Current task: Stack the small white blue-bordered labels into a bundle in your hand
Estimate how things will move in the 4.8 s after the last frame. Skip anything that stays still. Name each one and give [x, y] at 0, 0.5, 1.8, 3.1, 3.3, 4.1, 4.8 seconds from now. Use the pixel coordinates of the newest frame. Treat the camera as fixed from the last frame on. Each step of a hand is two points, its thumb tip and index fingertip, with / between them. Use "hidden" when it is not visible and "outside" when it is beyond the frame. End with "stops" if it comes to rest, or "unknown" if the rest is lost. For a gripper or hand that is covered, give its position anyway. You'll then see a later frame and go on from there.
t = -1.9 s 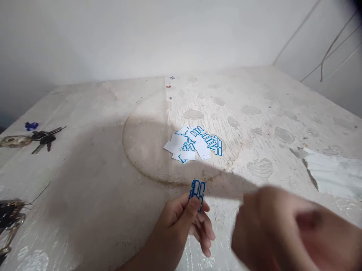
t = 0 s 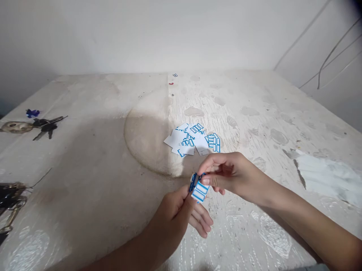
bundle of blue-bordered labels: [193, 183] [196, 190] [205, 194] [206, 196] [206, 197] [204, 195] [201, 199]
white blue-bordered label: [200, 190] [202, 194] [204, 199] [205, 200] [204, 201] [203, 199] [201, 200]
left hand: [200, 189]/[206, 202] [202, 195]/[209, 209] [211, 212]/[217, 214] [212, 210]/[222, 214] [211, 209]/[221, 216] [216, 210]/[221, 220] [205, 198]/[215, 215]
right hand: [201, 181]/[199, 180] [198, 184]/[202, 188] [200, 189]/[201, 195] [204, 188]/[203, 195] [203, 188]/[203, 193] [202, 188]/[197, 184] [199, 184]/[195, 179]

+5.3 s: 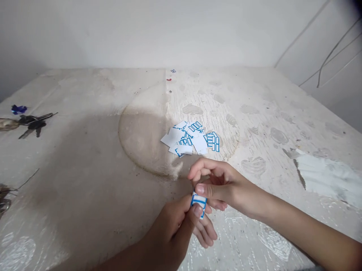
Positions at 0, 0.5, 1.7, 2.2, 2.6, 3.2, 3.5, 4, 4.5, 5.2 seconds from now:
bundle of blue-bordered labels: [198, 203] [195, 201] [193, 190] [194, 190] [194, 191] [195, 195] [194, 193] [194, 194] [195, 196] [195, 199]
white blue-bordered label: hidden hidden [220, 165] [201, 188] [197, 194] [196, 196] [194, 193] [194, 194] hidden hidden
white blue-bordered label: hidden hidden hidden [211, 139] [211, 139] [211, 139] [211, 139] [209, 138] [194, 183] [193, 200]
left hand: [203, 204]/[216, 213] [201, 196]/[207, 214] [201, 190]/[203, 203] [197, 188]/[208, 204] [195, 186]/[210, 205] [203, 194]/[210, 206] [201, 192]/[207, 208] [200, 192]/[206, 207] [197, 191]/[206, 206] [193, 188]/[210, 209]
right hand: [196, 190]/[192, 181] [199, 178]/[193, 173] [225, 153]/[222, 150] [202, 175]/[198, 173] [199, 181]/[195, 180] [200, 183]/[194, 180] [214, 145]/[209, 137] [216, 139]/[209, 135] [206, 185]/[198, 175] [199, 189]/[185, 185]

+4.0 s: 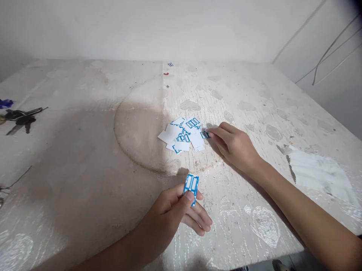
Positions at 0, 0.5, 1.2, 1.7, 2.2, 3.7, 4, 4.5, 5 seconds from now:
bundle of blue-bordered labels: [191, 190] [191, 192] [191, 195] [190, 195] [190, 192] [198, 191] [191, 192] [168, 167] [170, 169]
white blue-bordered label: [206, 135] [191, 181] [190, 197] [190, 194] [191, 184] [204, 193] hidden hidden hidden
left hand: [197, 188]/[203, 202] [194, 186]/[203, 201] [189, 184]/[206, 204] [195, 186]/[204, 203] [199, 192]/[207, 202] [205, 208]/[216, 224] [197, 192]/[203, 211] [176, 169]/[182, 180] [180, 172]/[184, 184]
right hand: [213, 136]/[206, 132] [202, 182]/[195, 172] [196, 185]/[182, 182] [196, 184]/[180, 174] [194, 184]/[183, 178] [200, 183]/[190, 183] [204, 177]/[188, 160] [213, 138]/[209, 138] [213, 143]/[203, 129]

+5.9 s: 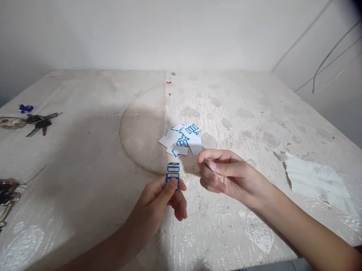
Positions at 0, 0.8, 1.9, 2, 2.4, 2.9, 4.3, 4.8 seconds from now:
white blue-bordered label: [212, 169] [205, 169] [199, 178] [200, 178] [202, 177] [205, 177] [207, 181] [205, 183]
left hand: [179, 178]/[185, 190] [181, 182]/[188, 197] unknown
right hand: [207, 166]/[200, 163] [204, 165]/[201, 156] [197, 171]/[197, 166] [198, 170]/[198, 165] [199, 168]/[197, 161] [202, 169]/[198, 161] [204, 172]/[200, 164] [201, 173]/[197, 165]

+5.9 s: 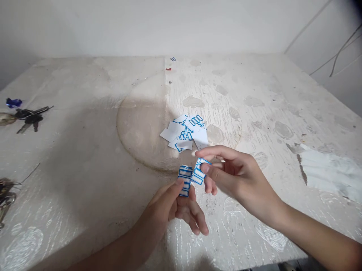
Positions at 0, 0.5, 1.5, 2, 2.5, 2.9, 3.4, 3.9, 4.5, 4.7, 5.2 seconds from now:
bundle of blue-bordered labels: [184, 181] [189, 193] [189, 190] [187, 192] [190, 196] [190, 201] [192, 211] [183, 194] [187, 203] [188, 202] [195, 206]
white blue-bordered label: [200, 172] [192, 193] hidden hidden hidden hidden hidden hidden hidden hidden hidden
left hand: [188, 178]/[198, 202] [185, 178]/[205, 211] [186, 192]/[196, 206] unknown
right hand: [202, 166]/[196, 158] [199, 185]/[190, 185] [189, 208]/[182, 165] [186, 203]/[183, 171] [186, 212]/[176, 175] [200, 203]/[182, 186] [200, 213]/[194, 200] [202, 195]/[179, 160] [202, 184]/[179, 184] [199, 209]/[174, 181] [198, 233]/[182, 208]

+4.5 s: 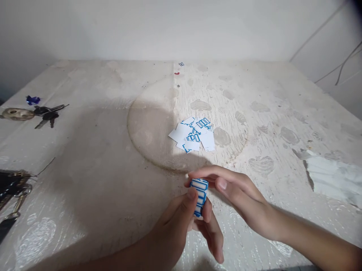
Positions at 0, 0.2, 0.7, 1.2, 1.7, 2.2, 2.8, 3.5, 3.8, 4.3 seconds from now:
bundle of blue-bordered labels: [199, 198] [199, 198] [207, 201] [215, 181] [212, 183] [210, 181] [211, 180] [214, 178] [213, 181] [211, 179]
left hand: [197, 184]/[210, 223] [195, 184]/[208, 231] [209, 196]/[199, 237] [196, 183]/[228, 216] [199, 184]/[225, 216] [198, 183]/[220, 208] [206, 195]/[202, 177] [200, 189]/[207, 179] [197, 181]/[212, 190] [192, 183]/[201, 200]
right hand: [214, 180]/[192, 180] [211, 203]/[186, 177] [211, 225]/[194, 202] [222, 174]/[208, 179] [220, 183]/[203, 177] [218, 186]/[203, 176] [212, 195]/[204, 174] [222, 181]/[205, 175] [218, 189]/[203, 178] [217, 187]/[204, 175]

